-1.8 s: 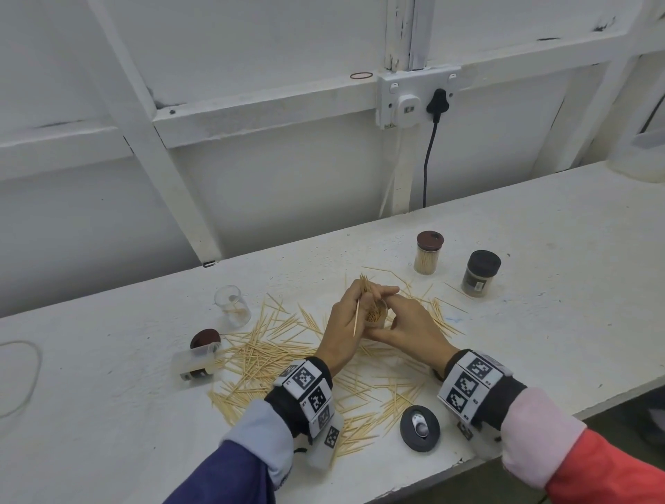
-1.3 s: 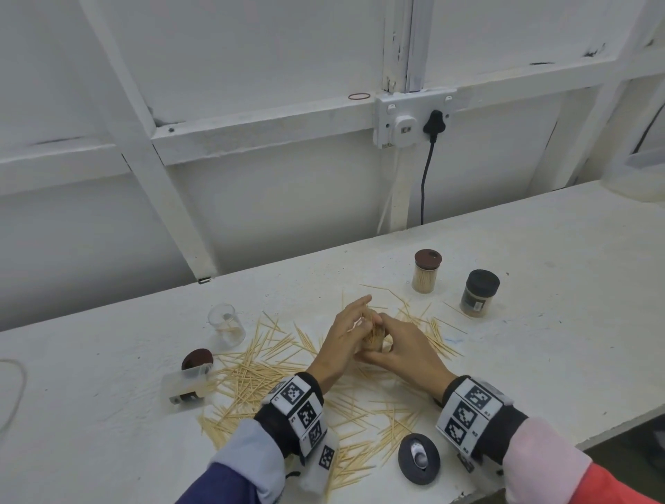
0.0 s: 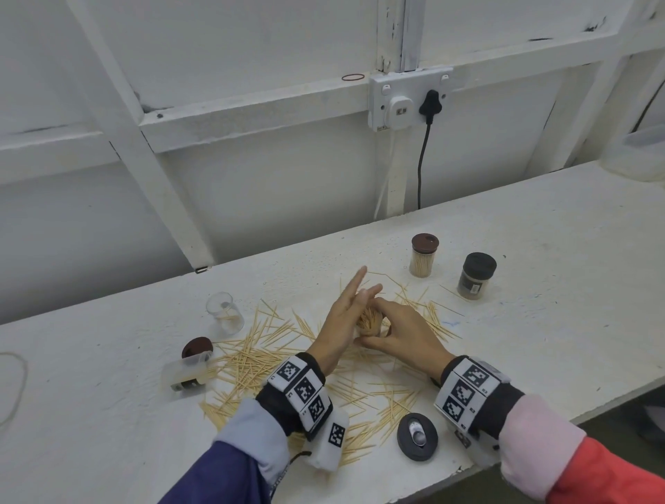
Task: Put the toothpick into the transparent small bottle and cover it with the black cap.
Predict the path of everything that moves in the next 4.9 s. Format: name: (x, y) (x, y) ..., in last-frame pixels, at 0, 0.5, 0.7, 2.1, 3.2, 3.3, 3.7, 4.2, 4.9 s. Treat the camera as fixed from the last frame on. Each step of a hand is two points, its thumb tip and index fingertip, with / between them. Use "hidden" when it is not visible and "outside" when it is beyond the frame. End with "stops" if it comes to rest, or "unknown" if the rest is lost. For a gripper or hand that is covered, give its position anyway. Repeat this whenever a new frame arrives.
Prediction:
bunch of toothpicks: hidden hidden hidden hidden (330, 341) (333, 329) (335, 295) (362, 287) (366, 303)
left hand: (369, 288)/(370, 266) (369, 312)/(374, 288) (371, 306)/(376, 293) (342, 365)/(342, 354) (322, 341)/(330, 346) (324, 331)/(330, 342) (332, 301)/(340, 311) (360, 275)/(373, 282) (363, 286)/(374, 294)
right hand: (353, 340)/(354, 306) (352, 343)/(353, 316) (352, 342)/(353, 313) (357, 335)/(367, 307) (357, 339)/(364, 310) (358, 340)/(364, 311) (356, 342)/(361, 314) (352, 346)/(363, 322) (352, 339)/(352, 297)

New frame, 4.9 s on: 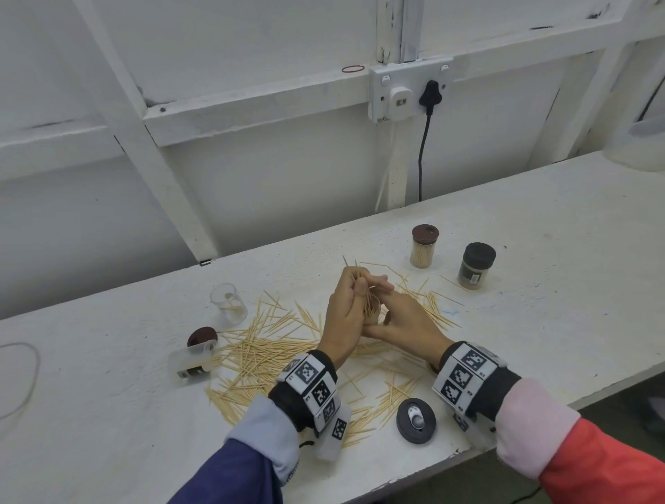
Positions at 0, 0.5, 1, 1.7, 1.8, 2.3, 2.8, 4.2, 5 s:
small transparent bottle: (372, 313) (372, 309) (370, 308) (372, 307) (372, 307) (374, 307) (372, 308) (370, 315) (358, 315)
left hand: (362, 275)/(374, 282) (362, 271)/(378, 274) (359, 279)/(372, 287) (363, 286)/(384, 286) (361, 282)/(382, 277) (377, 299)/(385, 274) (369, 286)/(379, 277) (370, 294)/(371, 276) (310, 307)/(316, 298)
right hand: (353, 327)/(352, 286) (355, 323)/(359, 302) (353, 322)/(355, 294) (353, 322)/(360, 294) (353, 323)/(360, 296) (357, 320)/(361, 303) (354, 325)/(359, 301) (352, 328)/(354, 301) (363, 330)/(351, 295)

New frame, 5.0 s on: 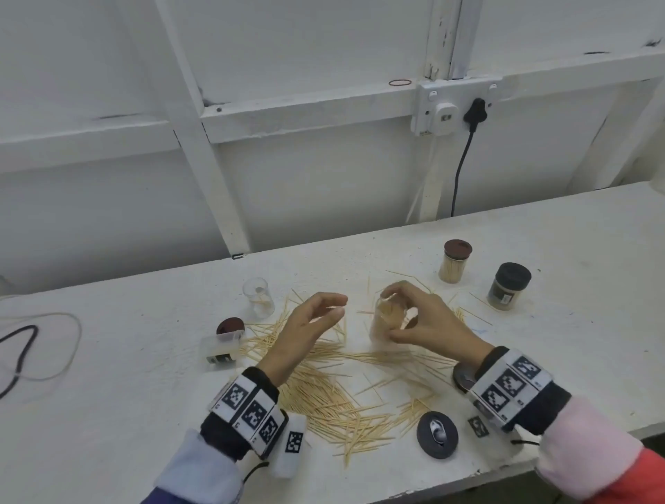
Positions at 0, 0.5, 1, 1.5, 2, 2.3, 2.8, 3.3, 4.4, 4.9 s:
small transparent bottle: (387, 322) (324, 326) (295, 334) (284, 325) (292, 316) (306, 322) (314, 327) (313, 321) stops
small bunch of toothpicks: hidden hidden hidden hidden (332, 348) (325, 317) (317, 310) (315, 308) hidden hidden
left hand: (341, 309)/(347, 301) (339, 350)/(324, 298) (313, 345)/(306, 303) (301, 340)/(291, 309) (297, 330)/(290, 301) (304, 337)/(306, 307) (330, 339)/(317, 313) (331, 332)/(317, 303) (327, 330)/(310, 306) (328, 333)/(309, 307)
right hand: (390, 338)/(382, 301) (327, 346)/(319, 310) (304, 312)/(300, 309) (312, 382)/(323, 369) (339, 344)/(337, 349) (337, 315)/(339, 319) (318, 310)/(316, 308) (313, 300)/(307, 299) (332, 333)/(319, 297) (436, 352)/(438, 334)

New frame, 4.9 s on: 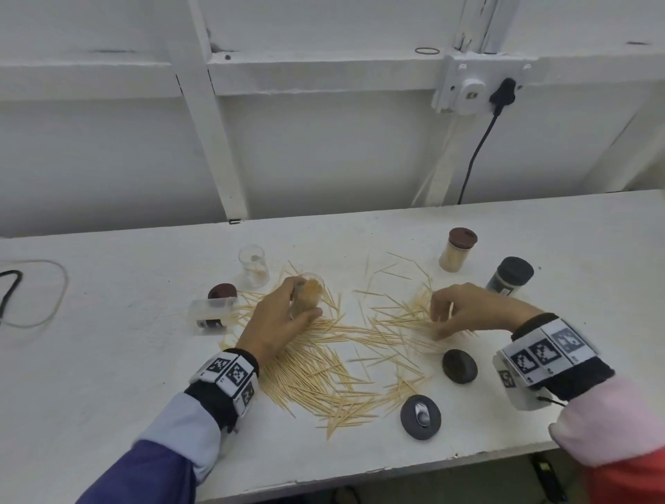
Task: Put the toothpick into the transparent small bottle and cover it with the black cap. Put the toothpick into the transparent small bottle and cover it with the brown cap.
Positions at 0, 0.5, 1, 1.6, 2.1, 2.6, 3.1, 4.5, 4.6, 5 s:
small transparent bottle: (306, 295) (311, 295) (311, 297) (314, 296) (415, 229) (423, 232) stops
small black cap: (459, 366) (448, 343) (323, 281) (322, 278) (418, 211) (429, 218) stops
left hand: (322, 308)/(305, 280) (325, 309)/(311, 288) (326, 311)/(323, 282) (328, 307)/(321, 294) (299, 295)/(304, 277) (216, 279)/(225, 258) (248, 289)/(238, 256) (259, 288)/(245, 266) stops
right hand: (429, 338)/(433, 321) (435, 357)/(429, 329) (324, 297)/(311, 269) (308, 298)/(300, 267) (419, 223)/(419, 211) (355, 227)/(357, 200) (247, 263)/(251, 241) (273, 339)/(280, 313) (275, 336)/(282, 316) (283, 328)/(284, 317)

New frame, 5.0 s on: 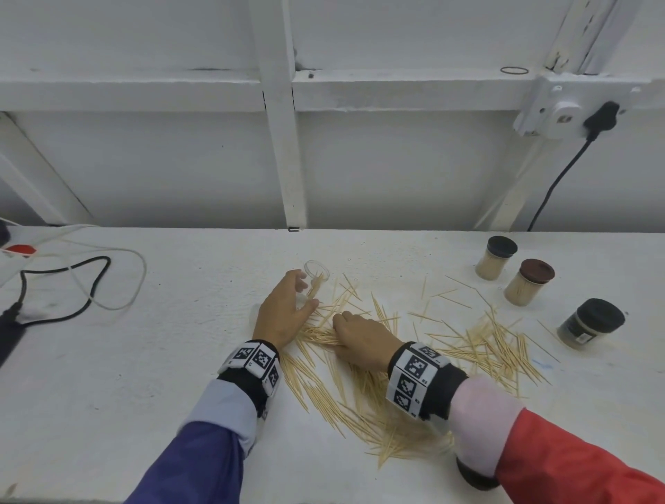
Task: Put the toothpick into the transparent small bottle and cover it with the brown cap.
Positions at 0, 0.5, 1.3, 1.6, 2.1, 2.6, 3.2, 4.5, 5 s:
small transparent bottle: (311, 283) (316, 291) (324, 294) (324, 295) (327, 294) (326, 301) (328, 297) (333, 295) (335, 294)
bunch of toothpicks: (326, 337) (346, 324) (362, 313) (363, 295) (356, 296) (343, 300) (342, 294) stops
left hand: (318, 300)/(305, 278) (309, 303)/(314, 277) (311, 307)/(321, 279) (317, 305)/(323, 278) (325, 308)/(327, 278) (328, 317)/(335, 287) (331, 314)/(331, 284) stops
right hand: (337, 343)/(338, 331) (363, 333)/(361, 328) (369, 322)/(382, 323) (370, 306)/(381, 312) (363, 305)/(378, 309) (355, 301)/(364, 295) (359, 296)/(356, 286) (365, 293)/(354, 284) (349, 287)/(346, 264)

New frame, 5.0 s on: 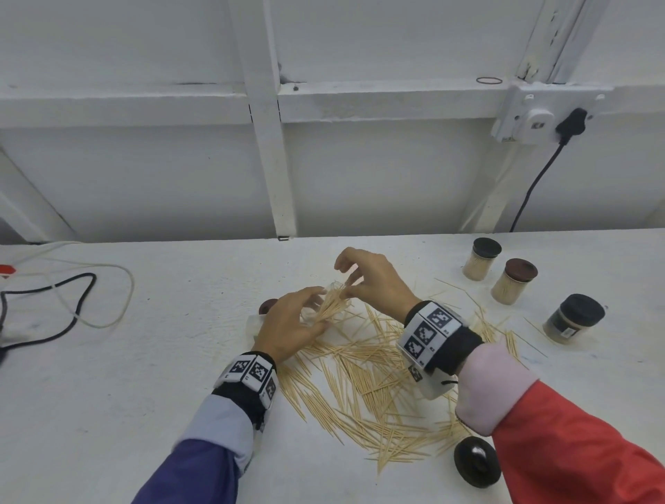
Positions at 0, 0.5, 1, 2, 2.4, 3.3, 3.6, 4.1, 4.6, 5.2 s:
bunch of toothpicks: hidden hidden hidden (369, 384) (372, 373) (369, 343) (374, 326) (371, 301) (373, 268) (358, 254)
left hand: (329, 323)/(327, 292) (327, 319)/(318, 287) (328, 319)/(320, 276) (331, 321)/(325, 292) (331, 322)/(325, 293) (332, 325)/(325, 296) (333, 324)/(325, 295) (330, 316)/(319, 289) (330, 315)/(319, 289) (336, 320)/(328, 295)
right hand: (341, 294)/(337, 271) (329, 323)/(326, 260) (337, 315)/(334, 286) (348, 365)/(377, 345) (363, 378)/(359, 342) (383, 347)/(380, 346) (379, 331)/(384, 334) (370, 306)/(371, 313) (371, 271)/(364, 275) (353, 255)/(346, 258)

